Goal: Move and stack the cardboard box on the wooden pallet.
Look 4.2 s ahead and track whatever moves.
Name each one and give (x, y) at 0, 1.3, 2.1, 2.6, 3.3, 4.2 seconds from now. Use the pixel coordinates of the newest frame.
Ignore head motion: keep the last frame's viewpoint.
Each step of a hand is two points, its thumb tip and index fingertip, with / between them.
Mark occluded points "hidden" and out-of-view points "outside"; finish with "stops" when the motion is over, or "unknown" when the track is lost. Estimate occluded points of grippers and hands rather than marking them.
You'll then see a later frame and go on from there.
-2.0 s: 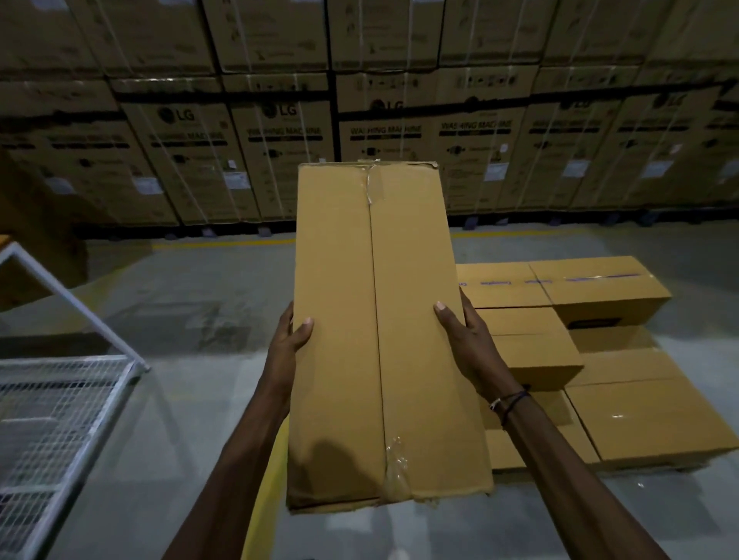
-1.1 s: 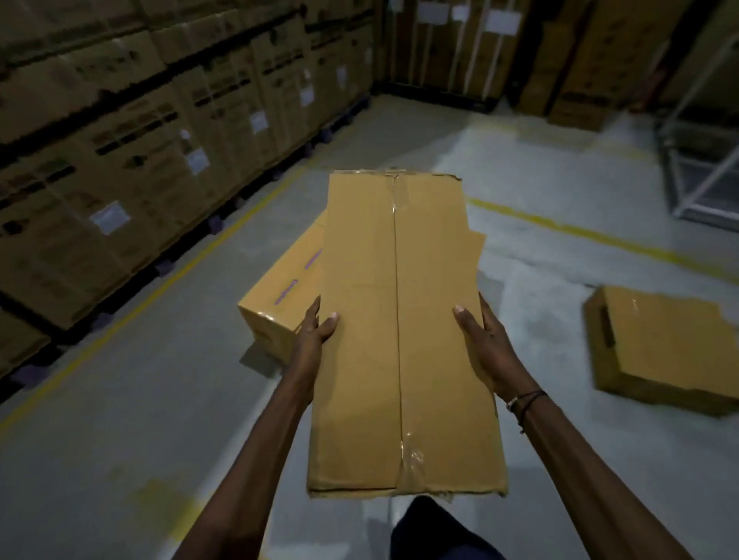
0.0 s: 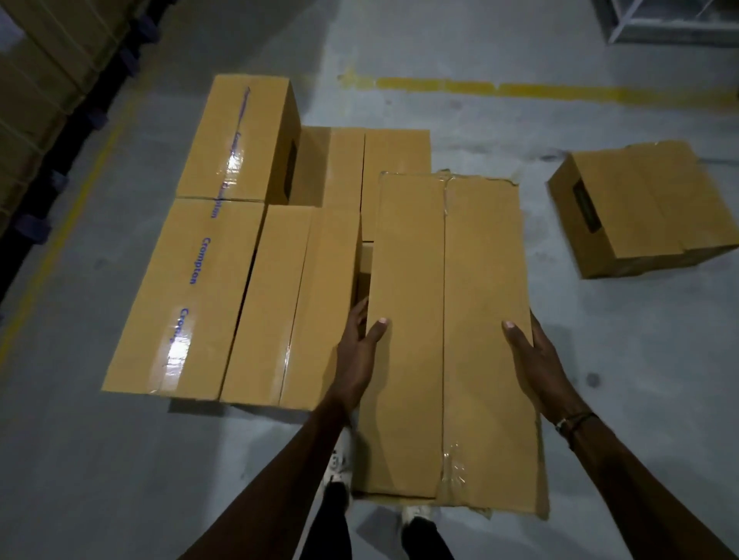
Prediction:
brown cardboard box with worn edges: (446, 335) (410, 325) (403, 303) (404, 292) (404, 289) (400, 273)
left hand: (383, 323)/(368, 301) (360, 325)/(351, 304) (364, 436)/(352, 364) (351, 421)/(348, 365) (350, 413)/(347, 359) (341, 423)/(338, 396)
right hand: (507, 321)/(513, 302) (445, 313)/(451, 301) (441, 383)/(449, 371) (443, 382)/(449, 372) (442, 373)/(448, 365) (460, 412)/(466, 398)

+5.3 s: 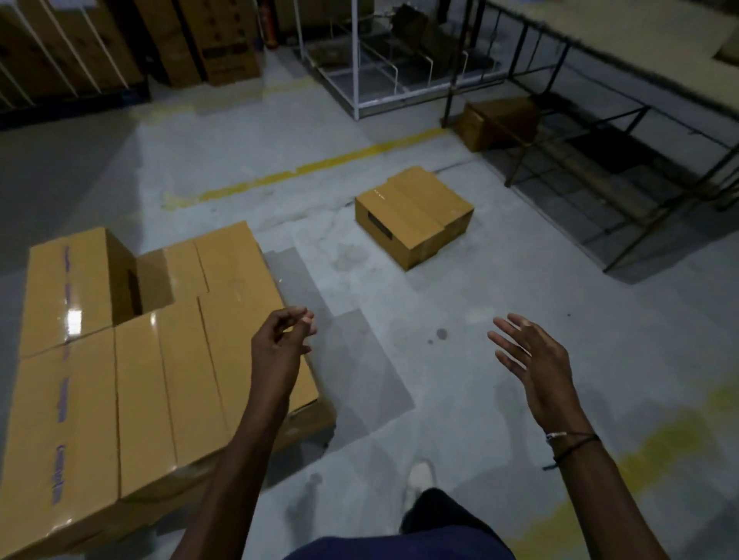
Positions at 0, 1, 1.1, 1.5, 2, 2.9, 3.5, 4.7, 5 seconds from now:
brown cardboard box with clear-taped seam: (396, 222) (396, 222) (396, 222) (396, 222) (396, 222) (396, 222) (397, 221) (388, 206) (384, 179)
left hand: (303, 318)/(306, 313) (410, 145)/(411, 145) (411, 134)/(412, 134) (413, 120)/(414, 120) (418, 129)/(415, 136) (384, 212)/(376, 226) (383, 217)/(376, 228) (374, 203)/(367, 211) (368, 173)/(357, 183)
right hand: (520, 326)/(507, 319) (527, 131)/(516, 135) (522, 117)/(512, 122) (503, 103)/(495, 109) (478, 111)/(472, 117) (419, 190)/(418, 195) (414, 198)/(414, 197) (398, 183)/(395, 183) (394, 151)/(388, 148)

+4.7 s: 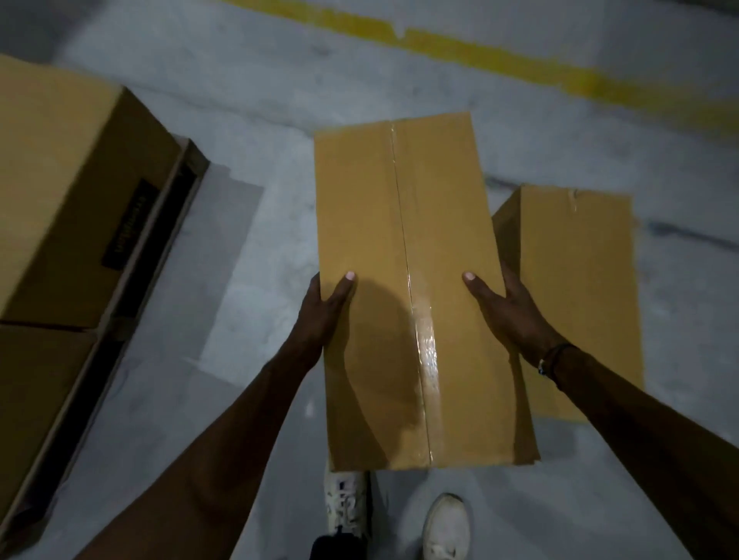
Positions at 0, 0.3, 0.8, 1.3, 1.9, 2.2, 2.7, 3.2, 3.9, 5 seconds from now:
brown cardboard box with clear-taped seam: (412, 289) (380, 266) hidden hidden hidden hidden hidden hidden hidden outside
left hand: (351, 273)/(338, 268) (239, 235)/(226, 223) unknown
right hand: (469, 272)/(477, 250) (477, 204)/(487, 155) unknown

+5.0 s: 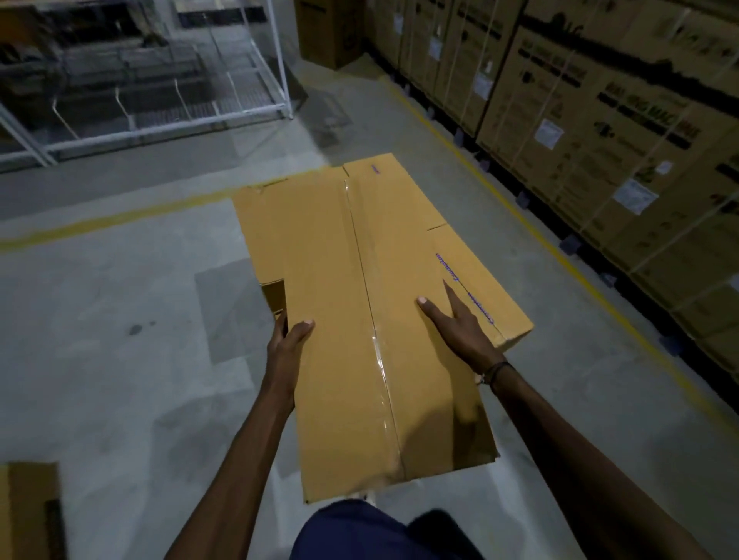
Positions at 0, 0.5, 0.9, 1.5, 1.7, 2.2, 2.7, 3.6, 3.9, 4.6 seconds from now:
brown cardboard box with clear-taped seam: (372, 329) (383, 322) (408, 313) (404, 343) (402, 344) (391, 335) (392, 336) (391, 333) (391, 326) (392, 318)
left hand: (313, 320)/(305, 305) (345, 316)/(334, 303) (395, 311)/(380, 300) (388, 330)/(369, 322) (386, 334)/(367, 328) (377, 333)/(364, 326) (379, 334)/(364, 325) (383, 334)/(366, 327) (397, 355)/(376, 349) (407, 371)/(389, 368)
right hand: (423, 294)/(443, 276) (444, 282)/(449, 267) (472, 265)/(471, 253) (448, 293)/(446, 288) (440, 299)/(439, 293) (429, 298)/(430, 298) (426, 302)/(429, 297) (431, 313)/(432, 298) (453, 336)/(452, 321) (475, 372)/(462, 341)

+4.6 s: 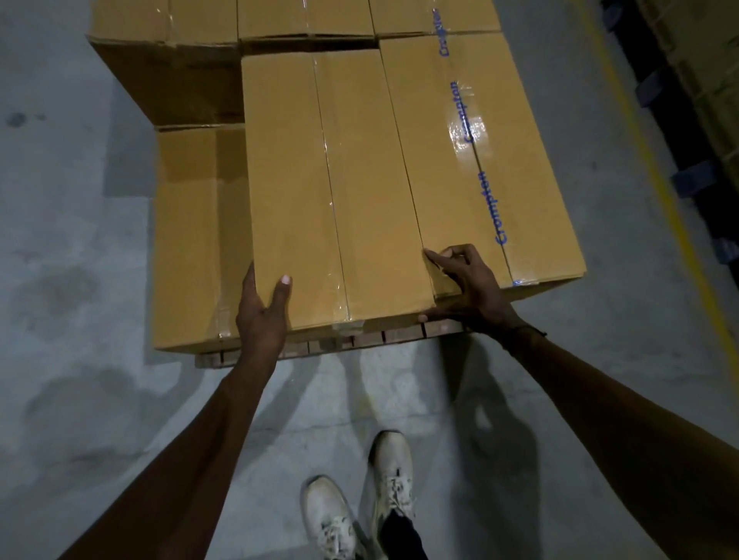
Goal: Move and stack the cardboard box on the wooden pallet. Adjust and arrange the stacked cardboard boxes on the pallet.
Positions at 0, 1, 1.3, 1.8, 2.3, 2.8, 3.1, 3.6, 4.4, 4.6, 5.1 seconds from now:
left hand: (286, 275)/(262, 259) (252, 274)/(216, 250) outside unknown
right hand: (423, 319)/(427, 255) (451, 249)/(471, 215) (691, 135)/(658, 90) unknown

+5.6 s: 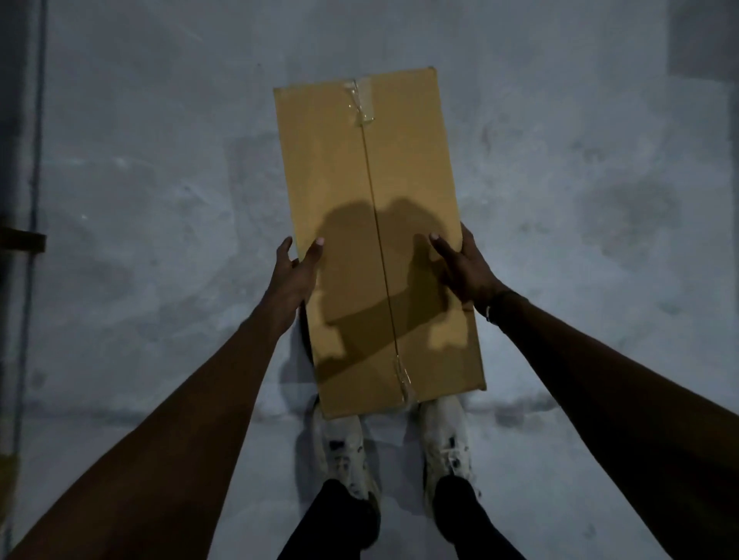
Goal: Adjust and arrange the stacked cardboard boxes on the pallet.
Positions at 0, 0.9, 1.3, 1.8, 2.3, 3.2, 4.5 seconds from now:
brown cardboard box with taped ends: (379, 240) outside hidden hidden hidden hidden hidden

